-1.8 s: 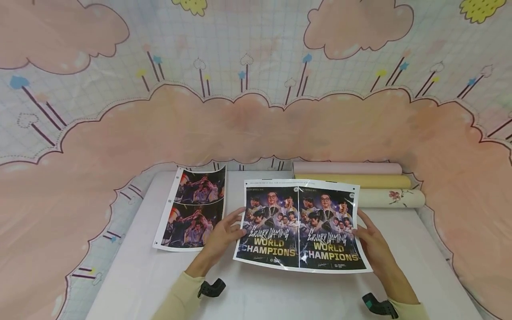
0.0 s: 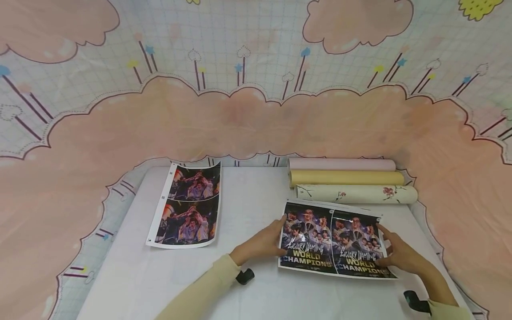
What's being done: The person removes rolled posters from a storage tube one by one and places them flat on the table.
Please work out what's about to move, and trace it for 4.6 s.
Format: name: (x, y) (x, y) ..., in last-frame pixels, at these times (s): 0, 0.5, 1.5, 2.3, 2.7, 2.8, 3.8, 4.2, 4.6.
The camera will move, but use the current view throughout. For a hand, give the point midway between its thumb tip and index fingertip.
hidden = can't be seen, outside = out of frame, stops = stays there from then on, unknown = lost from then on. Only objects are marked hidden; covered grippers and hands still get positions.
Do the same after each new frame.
World Champions poster: (332, 239) (342, 239) (348, 230) stops
left hand: (281, 233) (292, 236) (303, 232) (279, 217) (266, 207) (262, 203) (270, 169) (273, 173) (278, 173)
right hand: (370, 243) (379, 238) (378, 229) (367, 211) (347, 204) (340, 199) (321, 167) (312, 165) (308, 166)

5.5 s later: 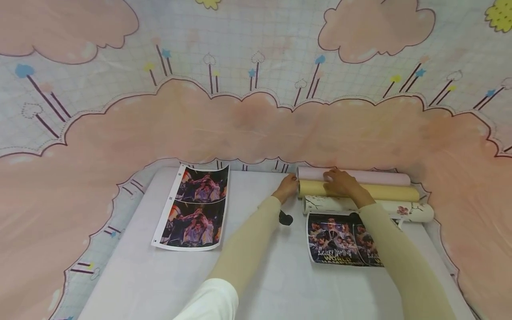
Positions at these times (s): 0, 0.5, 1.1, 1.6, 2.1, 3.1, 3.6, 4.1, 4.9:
pink storage tube: (354, 177) (354, 176) (359, 173) (364, 174) (367, 169) (378, 176) (386, 190) (374, 208) (344, 231)
left hand: (293, 177) (293, 176) (302, 163) (308, 161) (304, 165) (303, 168) (296, 181) (284, 200) (258, 218)
right hand: (318, 180) (318, 180) (328, 169) (330, 169) (330, 167) (334, 171) (336, 184) (326, 202) (296, 223)

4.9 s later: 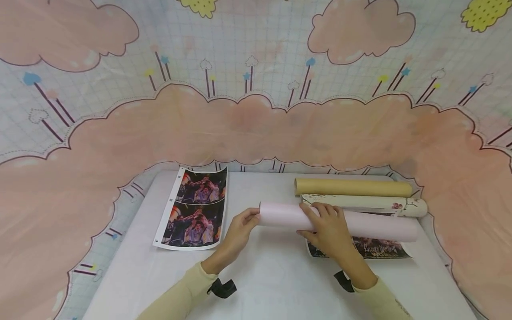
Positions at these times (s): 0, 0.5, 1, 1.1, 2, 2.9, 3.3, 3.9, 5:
pink storage tube: (338, 222) (329, 228) (322, 230) (322, 231) (326, 229) (331, 230) (334, 230) (339, 230) (350, 228)
left hand: (257, 215) (253, 216) (249, 217) (248, 217) (244, 217) (243, 219) (237, 217) (229, 215) (216, 210)
right hand: (293, 218) (287, 223) (283, 225) (282, 225) (284, 224) (290, 226) (293, 226) (297, 226) (308, 225)

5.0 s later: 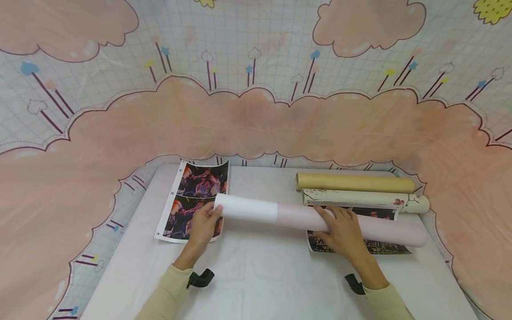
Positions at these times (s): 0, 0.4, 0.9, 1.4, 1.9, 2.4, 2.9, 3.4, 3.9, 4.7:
pink storage tube: (351, 224) (356, 225) (361, 226) (366, 228) (376, 230) (382, 228) (387, 216) (388, 202) (381, 185) (368, 179)
purple team photo poster with white back: (246, 209) (245, 208) (245, 207) (243, 205) (241, 202) (235, 200) (237, 203) stops
yellow storage tube: (355, 183) (355, 183) (355, 183) (355, 183) (355, 183) (355, 183) (355, 183) (355, 183) (355, 183) (350, 168)
left hand: (217, 204) (210, 204) (205, 202) (198, 201) (185, 200) (181, 203) stops
right hand: (309, 220) (313, 221) (318, 221) (323, 220) (332, 220) (343, 217) (346, 211) (348, 198) (342, 184) (334, 176)

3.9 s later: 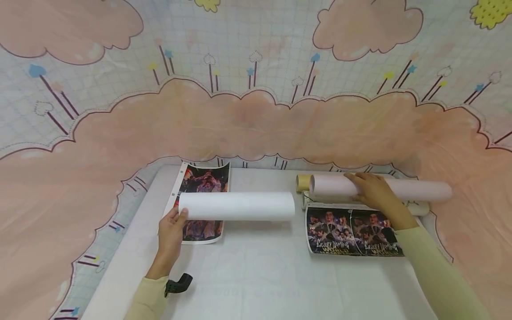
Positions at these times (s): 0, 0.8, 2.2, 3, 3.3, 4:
pink storage tube: (381, 188) (368, 181) (362, 185) stops
purple team photo poster with white back: (237, 206) (237, 207) (243, 210) (250, 192) (250, 186) (260, 196)
yellow storage tube: (303, 183) (350, 170) stops
left hand: (181, 205) (181, 206) (187, 209) (198, 200) (209, 203) (238, 222)
right hand: (342, 186) (334, 178) (328, 177) (315, 189) (305, 197) (295, 200)

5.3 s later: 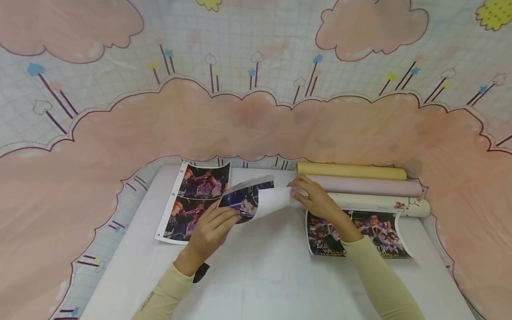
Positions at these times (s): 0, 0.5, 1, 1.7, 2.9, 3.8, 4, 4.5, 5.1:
purple team photo poster with white back: (256, 199) (251, 185) (250, 166) (258, 173) (273, 207) (278, 207) (278, 210) (271, 217) (267, 200)
left hand: (231, 217) (210, 195) (243, 206) (238, 200) (230, 204) (231, 202) (230, 202) (230, 207) (229, 194)
right hand: (284, 190) (280, 192) (263, 199) (245, 216) (302, 206) (312, 199) (312, 200) (302, 208) (295, 194)

